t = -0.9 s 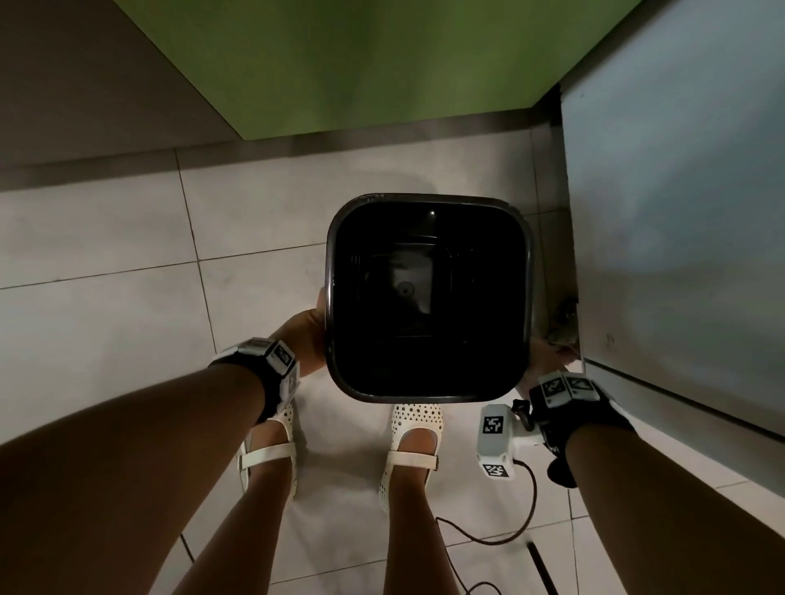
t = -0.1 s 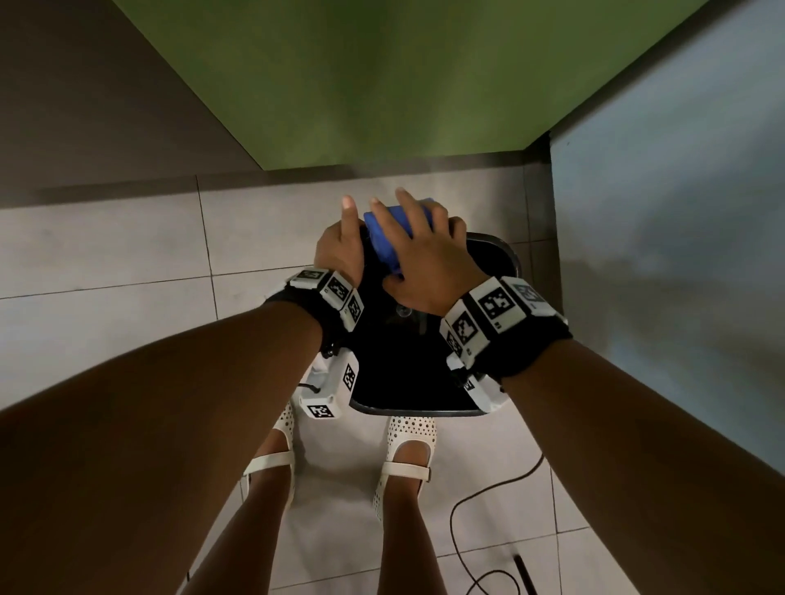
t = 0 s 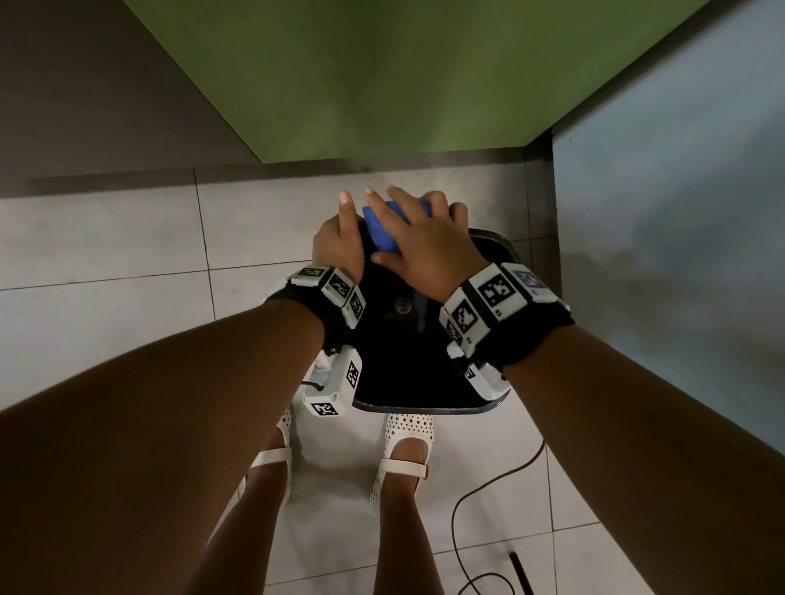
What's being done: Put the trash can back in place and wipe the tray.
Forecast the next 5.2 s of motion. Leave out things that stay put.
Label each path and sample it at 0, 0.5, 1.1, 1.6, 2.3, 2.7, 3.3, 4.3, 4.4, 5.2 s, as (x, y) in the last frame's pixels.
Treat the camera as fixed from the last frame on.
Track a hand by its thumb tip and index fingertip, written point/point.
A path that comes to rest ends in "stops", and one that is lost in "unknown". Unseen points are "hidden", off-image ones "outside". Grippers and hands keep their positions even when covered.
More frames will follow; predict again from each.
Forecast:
black trash can: (420, 319) (419, 321) (419, 322) (425, 323) (416, 326) (421, 324) (434, 328) (437, 333) (434, 335) (426, 322)
blue cloth: (388, 226) (382, 230) (471, 239) (498, 250) (450, 234) (460, 232) (474, 251) (465, 243) (439, 228) (452, 227)
left hand: (345, 189)/(375, 227) (354, 194)/(372, 228) (393, 211)/(386, 233) (394, 216)/(381, 233) (427, 224)/(418, 240) (416, 222)/(408, 232) (420, 233)/(407, 236) (423, 238)/(417, 235) (421, 242)/(417, 238) (429, 219)/(422, 217)
right hand: (375, 258)/(371, 188) (365, 232)/(368, 205) (463, 228)/(475, 212) (491, 230)/(511, 231) (457, 196)/(457, 185) (463, 210)/(478, 182) (480, 229)/(489, 219) (466, 228)/(477, 219) (440, 213)/(450, 194) (447, 217)/(452, 183)

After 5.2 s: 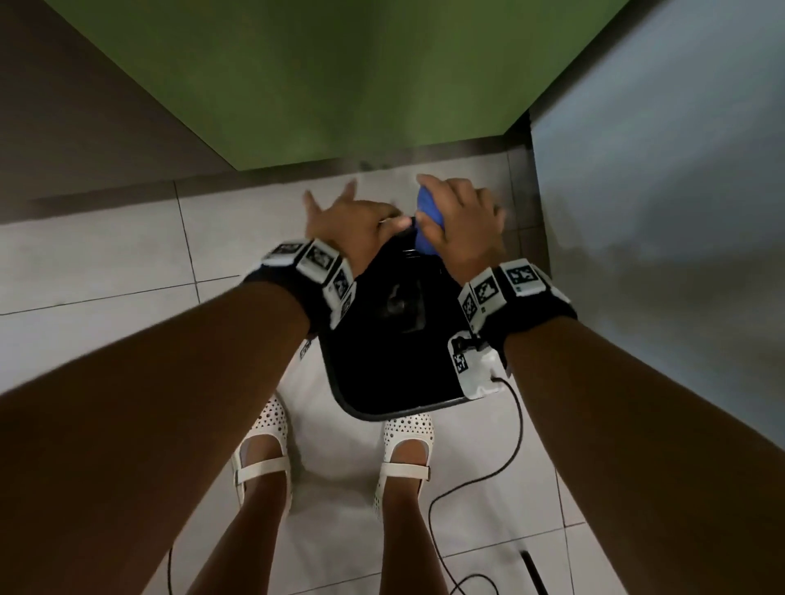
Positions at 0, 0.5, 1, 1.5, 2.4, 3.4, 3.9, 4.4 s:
black trash can: (410, 319) (415, 320) (400, 306) (410, 305) (419, 301) (433, 307) (423, 301) (387, 298)
blue cloth: (429, 221) (485, 257) (428, 218) (476, 233) (509, 267) (445, 210) (474, 220) (370, 200)
left hand: (404, 214)/(399, 213) (413, 218)/(397, 235) (390, 197)/(381, 203) (372, 199)/(374, 206) (370, 197)/(374, 202) (408, 206)/(410, 211) (375, 197)/(377, 202) (331, 201)/(338, 208)
right hand: (423, 210)/(426, 176) (481, 247)/(508, 228) (418, 220)/(419, 180) (465, 243)/(483, 203) (502, 261)/(540, 240) (431, 226)/(446, 180) (463, 231)/(481, 189) (353, 215)/(357, 168)

